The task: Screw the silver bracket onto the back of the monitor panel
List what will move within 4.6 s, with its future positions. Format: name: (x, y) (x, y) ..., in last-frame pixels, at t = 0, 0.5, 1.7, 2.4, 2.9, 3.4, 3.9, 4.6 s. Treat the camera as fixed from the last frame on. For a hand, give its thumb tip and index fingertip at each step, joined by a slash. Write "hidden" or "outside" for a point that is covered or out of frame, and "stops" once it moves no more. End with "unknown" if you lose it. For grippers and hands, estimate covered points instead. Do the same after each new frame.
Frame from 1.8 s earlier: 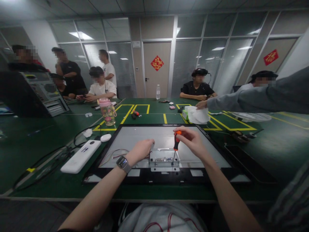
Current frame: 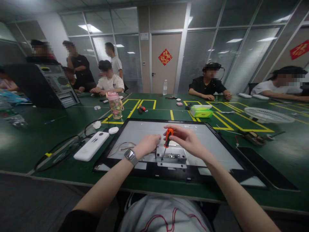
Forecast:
right hand: (168, 137)/(164, 129) (175, 133)/(172, 132) (174, 135)/(171, 129) (177, 134)/(172, 131) (175, 135)/(171, 129) (179, 133)/(172, 130) (177, 135)/(172, 132) (174, 134)/(170, 126)

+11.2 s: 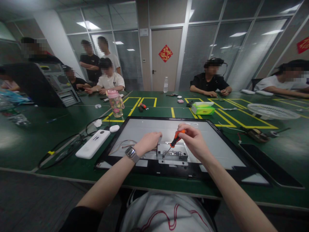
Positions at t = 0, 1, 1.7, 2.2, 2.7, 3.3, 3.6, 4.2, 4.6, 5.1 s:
orange and black screwdriver: (174, 142) (173, 140) (174, 143) (174, 140) (173, 140) (173, 141) (173, 140) (185, 138) (184, 139) (185, 144)
right hand: (179, 134)/(179, 131) (181, 130)/(173, 125) (181, 132)/(176, 131) (181, 131)/(174, 125) (177, 134)/(173, 124) (178, 133)/(173, 123) (176, 135)/(173, 122) (185, 128)/(185, 120) (182, 130)/(181, 124) (187, 133)/(182, 133)

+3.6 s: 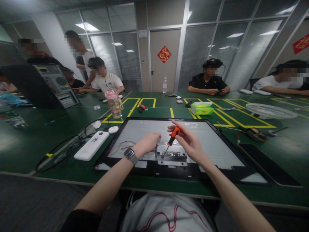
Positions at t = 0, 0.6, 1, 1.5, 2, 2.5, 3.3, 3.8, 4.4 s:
orange and black screwdriver: (171, 140) (184, 139) (182, 140) (184, 144) (186, 141) stops
right hand: (175, 136)/(171, 123) (183, 128)/(183, 121) (180, 131)/(179, 124) (185, 134)/(181, 133) (193, 127)/(187, 131) (191, 129)/(184, 129) (186, 131)/(182, 126) (188, 130)/(184, 123) (187, 130)/(184, 128)

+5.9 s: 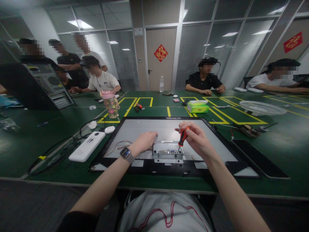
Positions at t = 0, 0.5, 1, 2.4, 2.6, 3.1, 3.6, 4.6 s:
orange and black screwdriver: (182, 140) (181, 140) (180, 139) (181, 140) (181, 139) (180, 140) (180, 140) (170, 139)
right hand: (185, 129)/(182, 130) (187, 127)/(180, 128) (185, 126)/(177, 124) (183, 130)/(181, 129) (185, 127)/(181, 124) (185, 129)/(177, 124) (183, 129)/(178, 124) (173, 132)/(174, 125)

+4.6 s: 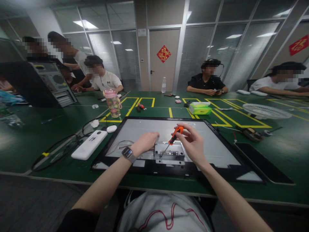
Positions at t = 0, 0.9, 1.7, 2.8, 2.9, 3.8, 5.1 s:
orange and black screwdriver: (172, 140) (163, 143) (166, 140) stops
right hand: (176, 133)/(177, 126) (161, 139)/(157, 133) (169, 130)/(165, 127) (171, 131)/(166, 129) (170, 131)/(167, 130) (171, 130)/(164, 125) (171, 130)/(164, 125)

